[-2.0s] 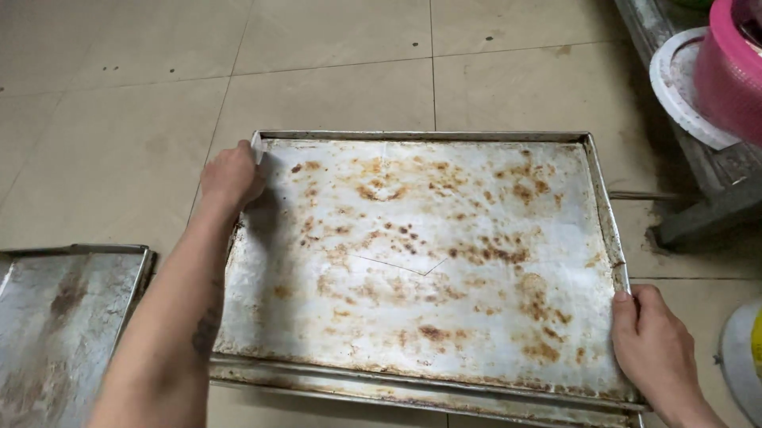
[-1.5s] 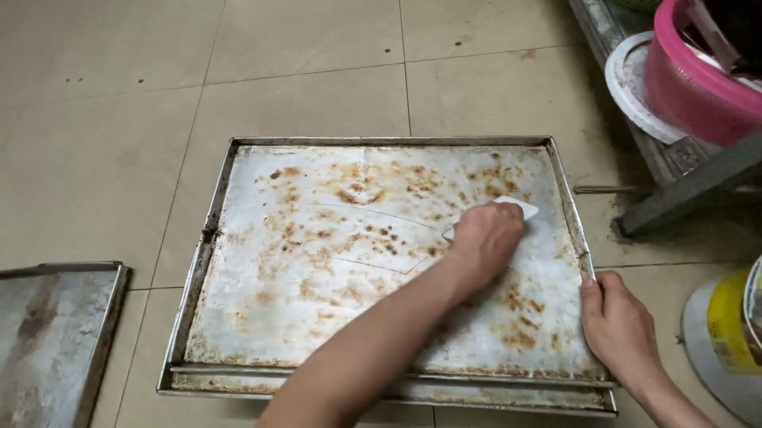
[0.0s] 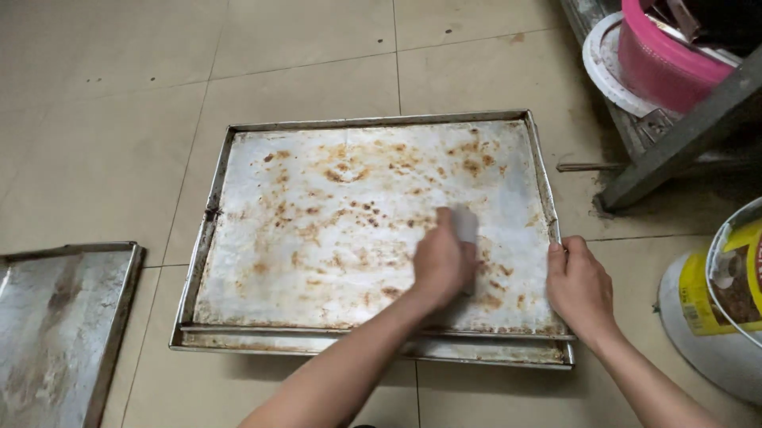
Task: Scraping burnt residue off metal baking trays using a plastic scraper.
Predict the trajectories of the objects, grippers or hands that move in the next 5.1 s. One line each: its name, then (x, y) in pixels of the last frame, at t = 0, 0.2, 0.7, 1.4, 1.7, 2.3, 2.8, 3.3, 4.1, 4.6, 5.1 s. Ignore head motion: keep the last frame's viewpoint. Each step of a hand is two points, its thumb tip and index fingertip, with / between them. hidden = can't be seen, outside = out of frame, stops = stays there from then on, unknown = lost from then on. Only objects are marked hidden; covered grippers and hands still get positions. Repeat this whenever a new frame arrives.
white plastic scraper: (463, 241) (435, 230) (404, 194) (393, 148) (498, 137) (528, 240) (495, 239) (387, 266) (539, 259) outside outside
metal baking tray with light orange stains: (379, 221) (370, 232) (385, 201) (510, 118) (538, 114) (551, 142) (493, 203) (513, 214) (560, 246) (581, 239) (581, 239)
left hand: (468, 246)/(446, 214) (437, 230)/(419, 200) (406, 196)/(392, 176) (391, 137)/(367, 127) (499, 131)/(475, 115) (512, 249)/(534, 220) (496, 255)/(487, 229) (389, 263)/(365, 235) (538, 250)/(536, 235) outside outside
right hand: (555, 245)/(561, 250) (554, 243)/(560, 247) (559, 243)/(562, 250) (557, 243)/(560, 247) (557, 246)/(559, 247) (568, 243)/(561, 245) (577, 244)/(567, 249) (567, 251)/(558, 256) (573, 273)/(560, 282) (587, 272)/(572, 282) (601, 281)/(585, 287)

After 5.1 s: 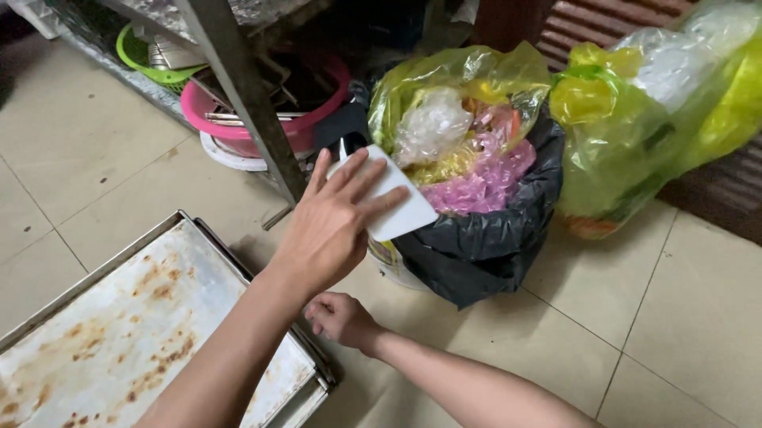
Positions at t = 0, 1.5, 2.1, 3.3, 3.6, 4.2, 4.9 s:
white plastic scraper: (387, 196) (103, 359) outside outside outside outside outside
metal baking tray with light orange stains: (107, 369) outside outside outside stops
metal baking tray with dark burnt spots: hidden hidden (258, 340) (258, 340) (258, 340) (258, 340) (209, 378)
left hand: (357, 227)/(407, 189) (76, 370)/(89, 348) outside outside outside outside outside
right hand: (313, 307)/(311, 318) (291, 333)/(308, 320) (115, 299)/(133, 287) outside outside (234, 313)/(241, 278) (268, 316)/(272, 291)

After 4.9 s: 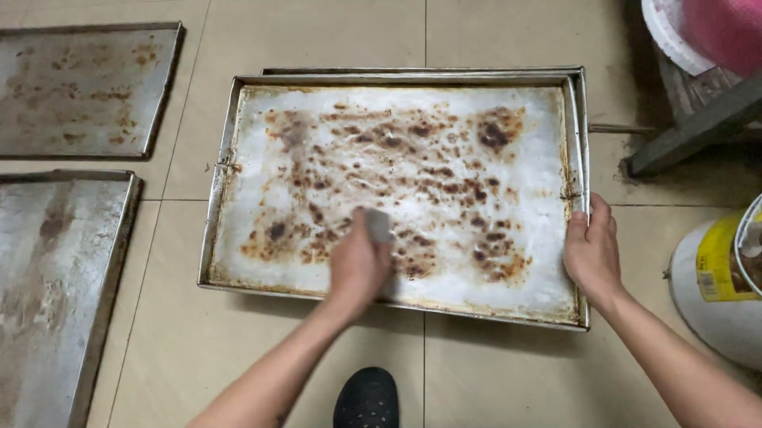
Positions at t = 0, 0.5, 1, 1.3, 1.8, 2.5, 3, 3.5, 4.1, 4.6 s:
white plastic scraper: (377, 238) (273, 190) (316, 165) (342, 149) (340, 134) (338, 117) (348, 112) (537, 192) (569, 257) (580, 155)
metal baking tray with dark burnt spots: (395, 190) (389, 195) (389, 202) (392, 200) (385, 201) (391, 204) (391, 201) (372, 196) (397, 184) (424, 176)
left hand: (383, 239)/(364, 215) (278, 184)/(257, 163) (480, 190)/(482, 168) (347, 144)/(335, 119) (506, 190)/(509, 169) (344, 113)/(328, 89) (357, 105)/(345, 80) (527, 205)/(538, 183) (544, 260)/(558, 253) (564, 143)/(572, 144)
right hand: (579, 214)/(593, 195) (575, 209)/(592, 190) (573, 207)/(592, 186) (572, 203)/(589, 183) (573, 204)/(588, 185) (572, 206)/(589, 187) (576, 206)/(593, 186) (579, 207)/(594, 188) (607, 211)/(601, 197) (720, 353)/(703, 337)

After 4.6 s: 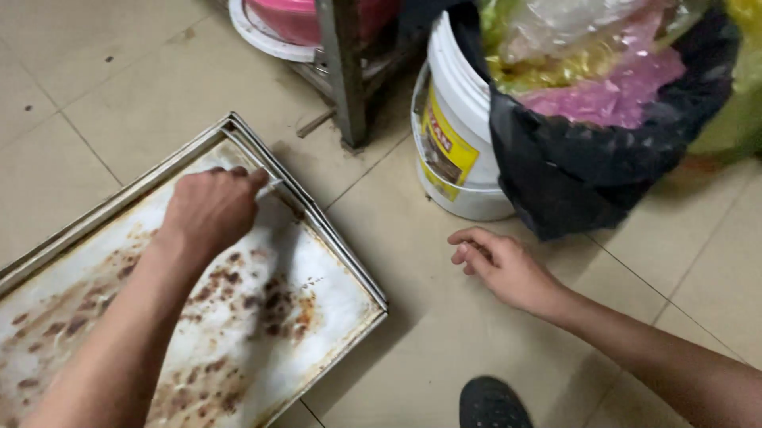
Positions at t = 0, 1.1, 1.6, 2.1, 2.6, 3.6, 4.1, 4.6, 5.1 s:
white plastic scraper: (269, 188) (274, 213) (221, 210) (330, 286) (186, 349) (314, 283) (406, 104) outside (172, 267)
metal baking tray with dark burnt spots: (131, 333) (137, 344) (107, 363) (115, 375) (144, 340) (122, 347) (220, 252) (220, 252) (151, 361)
left hand: (244, 192)/(257, 184) (252, 223)/(272, 204) (213, 224)/(218, 201) (310, 302)/(318, 280) (190, 344)/(139, 329) (307, 279)/(288, 268) (388, 93)/(384, 70) (567, 16)/outside (173, 291)/(147, 274)
right hand: (465, 249)/(455, 242) (381, 297)/(389, 312) (382, 303)/(396, 320) (383, 296)/(397, 315) (366, 308)/(390, 315) (357, 283)/(358, 293) (393, 241)/(384, 250) (393, 244)/(385, 256) (335, 275)/(342, 276)

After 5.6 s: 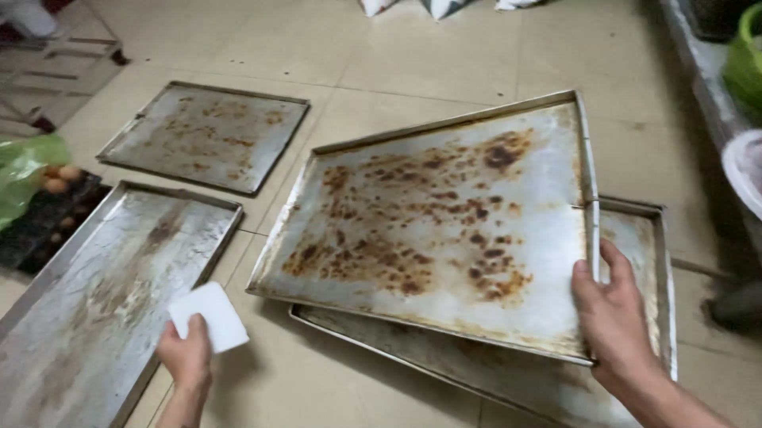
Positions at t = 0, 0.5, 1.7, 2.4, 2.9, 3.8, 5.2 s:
white plastic scraper: (210, 319) (260, 308) (261, 300) (286, 214) (421, 269) (492, 224) (348, 127)
metal baking tray with dark burnt spots: (429, 226) (234, 106) (221, 114) stops
metal baking tray with brown smeared stains: (512, 351) (512, 351) (512, 351) (436, 226) (445, 227) (439, 230) (442, 238)
left hand: (198, 316)/(193, 315) (257, 306)/(237, 308) (261, 294)/(239, 303) (280, 212)/(270, 204) (426, 272)/(412, 243) (485, 235)/(489, 220) (347, 139)/(342, 124)
right hand: (576, 267)/(597, 247) (368, 113)/(375, 109) (507, 170)/(508, 168) (617, 279)/(638, 265) (615, 283)/(639, 259) (613, 284)/(631, 262) (609, 291)/(632, 271)

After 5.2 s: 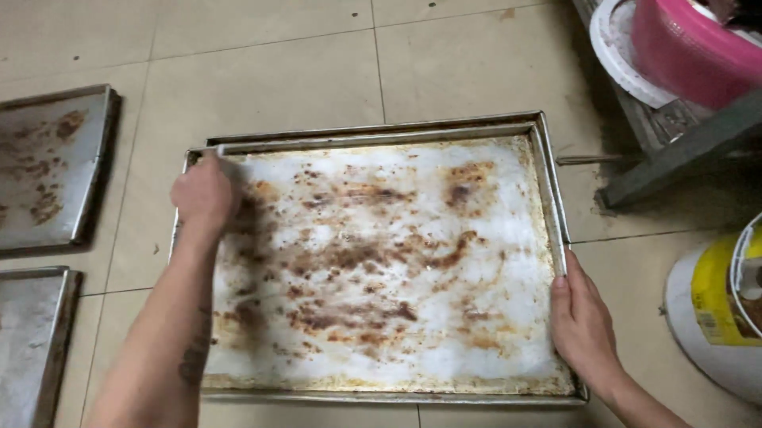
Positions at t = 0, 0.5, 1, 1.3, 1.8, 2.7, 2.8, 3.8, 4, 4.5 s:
white plastic scraper: (223, 164) (337, 158) (463, 152) (514, 217) (427, 203) (368, 321) (399, 327) (328, 283) (360, 256) (484, 149)
metal baking tray with brown smeared stains: (375, 262) (355, 268) (353, 258) (348, 249) (355, 255) (364, 253) (360, 250) (357, 254) (354, 258) (349, 259)
left hand: (226, 180)/(213, 162) (467, 178)/(471, 168) (449, 160)/(458, 146) (508, 231)/(515, 205) (413, 220)/(428, 199) (373, 316)/(344, 283) (403, 322)/(371, 287) (330, 275)/(301, 253) (363, 245)/(333, 218) (491, 140)/(481, 107)
right hand: (559, 280)/(570, 252) (553, 279)/(560, 252) (551, 282)/(555, 262) (562, 274)/(555, 260) (569, 271)/(563, 267) (547, 326)/(539, 324) (547, 326)/(538, 331) (548, 326)/(536, 306) (550, 328)/(540, 289) (546, 326)/(546, 280)

